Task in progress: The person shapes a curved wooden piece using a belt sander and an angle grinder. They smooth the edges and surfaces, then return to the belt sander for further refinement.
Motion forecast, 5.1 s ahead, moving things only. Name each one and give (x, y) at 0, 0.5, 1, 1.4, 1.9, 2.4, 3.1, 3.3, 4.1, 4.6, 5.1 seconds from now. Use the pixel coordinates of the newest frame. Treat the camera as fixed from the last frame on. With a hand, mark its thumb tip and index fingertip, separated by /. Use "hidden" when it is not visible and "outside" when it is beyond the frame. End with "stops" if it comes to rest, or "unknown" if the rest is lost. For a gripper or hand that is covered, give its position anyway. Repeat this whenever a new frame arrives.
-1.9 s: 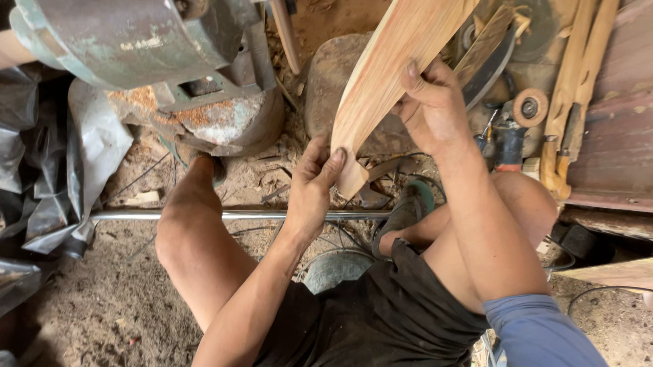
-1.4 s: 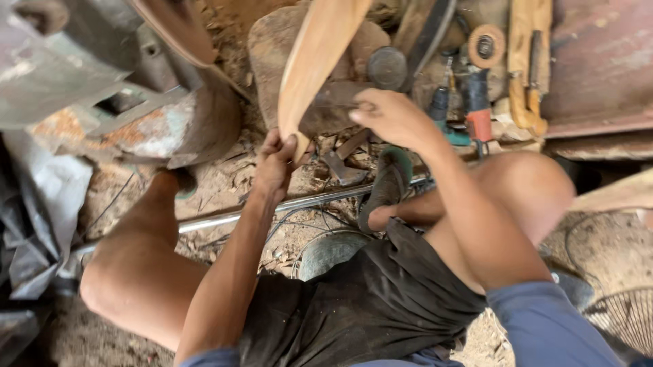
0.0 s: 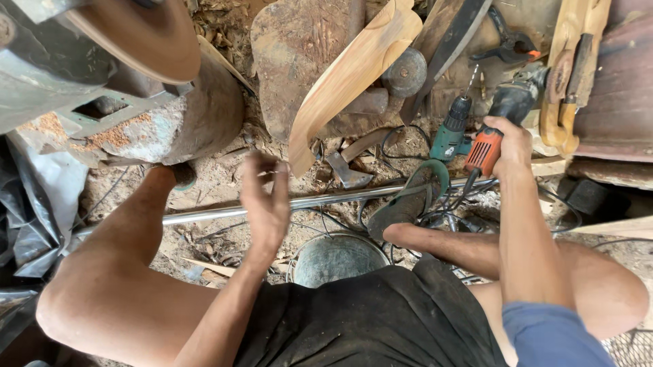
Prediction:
curved wooden knife sheath: (355, 68) (355, 68) (355, 68) (355, 68) (331, 87) (353, 89) (351, 99) (352, 101) stops
orange and black angle grinder: (507, 112) (554, 183) (446, 175) (398, 177) (358, 191) (332, 201) (331, 204) (330, 205) (331, 206) (338, 202) (332, 206)
left hand: (288, 165)/(282, 163) (484, 253)/(476, 187) (400, 279)/(417, 216) (360, 270)/(387, 225) (285, 171)/(282, 158) (266, 182)/(272, 173) stops
right hand: (488, 119)/(492, 119) (586, 216)/(524, 146) (461, 170)/(432, 153) (405, 161)/(391, 152) (347, 188)/(355, 161) (330, 219)/(340, 185) (326, 223)/(342, 182) (325, 224)/(341, 183) (327, 226)/(342, 185) (331, 222)/(343, 184) (327, 226)/(343, 186)

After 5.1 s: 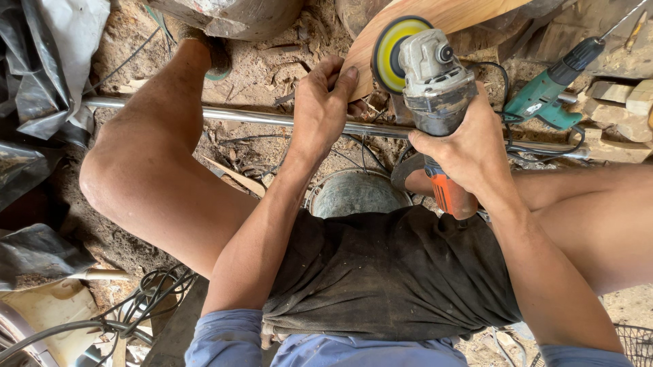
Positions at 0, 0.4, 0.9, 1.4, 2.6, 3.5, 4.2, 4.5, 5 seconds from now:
curved wooden knife sheath: (451, 10) (456, 8) (451, 13) (452, 11) (406, 17) (428, 15) (454, 13) stops
orange and black angle grinder: (440, 107) (455, 99) (441, 107) (441, 106) (466, 98) (507, 81) (442, 108) stops
right hand: (412, 136)/(444, 94) (424, 127)/(456, 82) (412, 135)/(447, 91) (413, 135)/(447, 92) (434, 124)/(467, 80) (461, 108)/(493, 64) (415, 138)/(454, 95) stops

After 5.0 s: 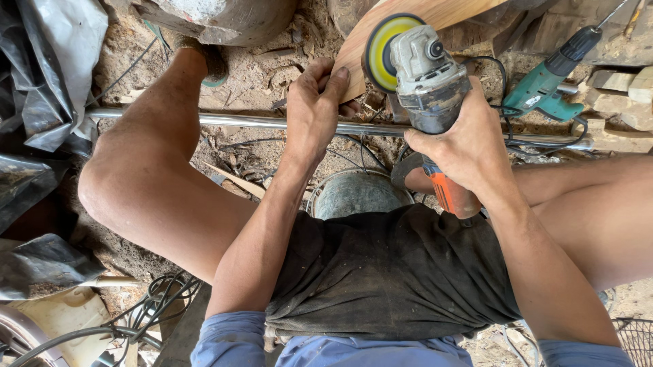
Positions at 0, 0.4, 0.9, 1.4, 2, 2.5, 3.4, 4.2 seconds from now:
curved wooden knife sheath: (437, 10) (398, 15) (438, 10) (436, 13) outside outside outside outside
orange and black angle grinder: (434, 104) (468, 88) (434, 105) (542, 67) (443, 102) (536, 81) (538, 90) (424, 118)
left hand: (342, 72)/(347, 66) (341, 73)/(347, 67) (343, 74)/(346, 65) (329, 60)/(339, 74) (323, 59)/(323, 46) (395, 63)/(396, 47) (389, 92)/(390, 80) (305, 82)/(311, 74)
right hand: (407, 134)/(444, 87) (431, 117)/(465, 69) (409, 133)/(444, 87) (497, 83)/(521, 56) (415, 133)/(434, 92) (489, 104)/(508, 76) (495, 115)/(512, 99) (396, 154)/(419, 99)

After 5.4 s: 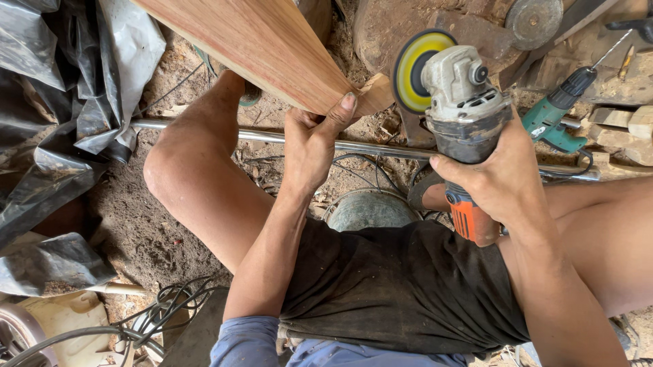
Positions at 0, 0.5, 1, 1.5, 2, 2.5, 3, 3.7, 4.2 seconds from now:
curved wooden knife sheath: (235, 25) (218, 19) (155, 15) (189, 11) (186, 20) (194, 18) (200, 15) outside outside
orange and black angle grinder: (467, 131) (469, 129) (482, 121) (442, 134) (468, 124) (440, 134) (444, 136) (541, 101) (579, 95)
left hand: (351, 100)/(355, 95) (349, 99)/(354, 95) (330, 90)/(344, 89) (344, 91)/(352, 88) (343, 94)/(351, 93) (345, 94)/(354, 90) (350, 96)/(358, 93) (345, 96)/(353, 68) (377, 73)/(412, 70)
right hand: (432, 158)/(459, 108) (438, 158)/(467, 107) (446, 150)/(476, 99) (417, 164)/(453, 112) (436, 152)/(470, 101) (415, 164)/(449, 113) (419, 164)/(453, 114) (501, 114)/(518, 93) (544, 102)/(558, 88)

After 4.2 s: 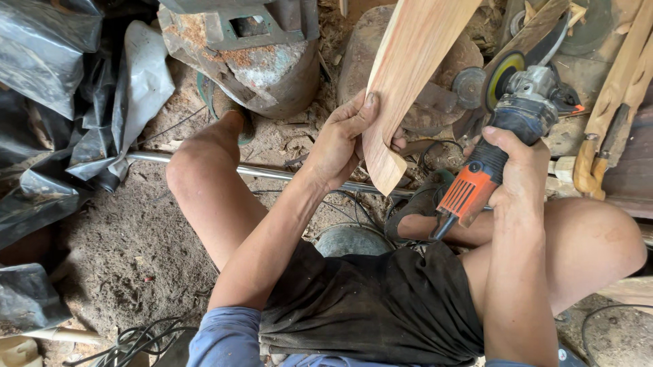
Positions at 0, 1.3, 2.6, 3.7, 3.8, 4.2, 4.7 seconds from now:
curved wooden knife sheath: (428, 36) (440, 51) (406, 126) (321, 151) (317, 151) (317, 147) (320, 146)
orange and black angle grinder: (512, 127) (504, 134) (500, 155) (419, 152) (405, 152) (395, 154) (393, 158)
left hand: (372, 99)/(396, 101) (397, 146)/(400, 107) (408, 134)/(389, 135) (302, 124)/(309, 111) (299, 122)/(307, 108) (302, 123)/(310, 113) (309, 125)/(311, 113)
right hand: (490, 131)/(499, 124) (489, 130)/(493, 128) (479, 156)/(486, 150) (394, 176)/(406, 146) (382, 178)/(398, 139) (375, 179)/(398, 135) (374, 183)/(398, 137)

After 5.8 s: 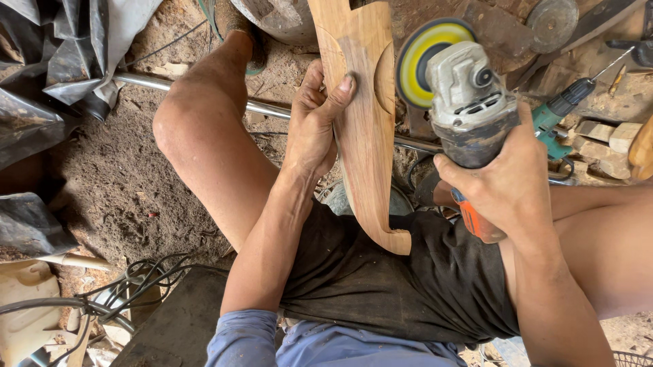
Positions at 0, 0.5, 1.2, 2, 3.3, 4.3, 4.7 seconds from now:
orange and black angle grinder: (473, 131) (452, 135) (464, 135) (453, 138) (475, 126) (465, 130) (452, 135)
right hand: (439, 158)/(488, 105) (425, 165)/(471, 113) (434, 162)/(482, 112) (427, 167)/(474, 116) (440, 153)/(488, 106) (435, 155)/(482, 108) (427, 162)/(474, 116)

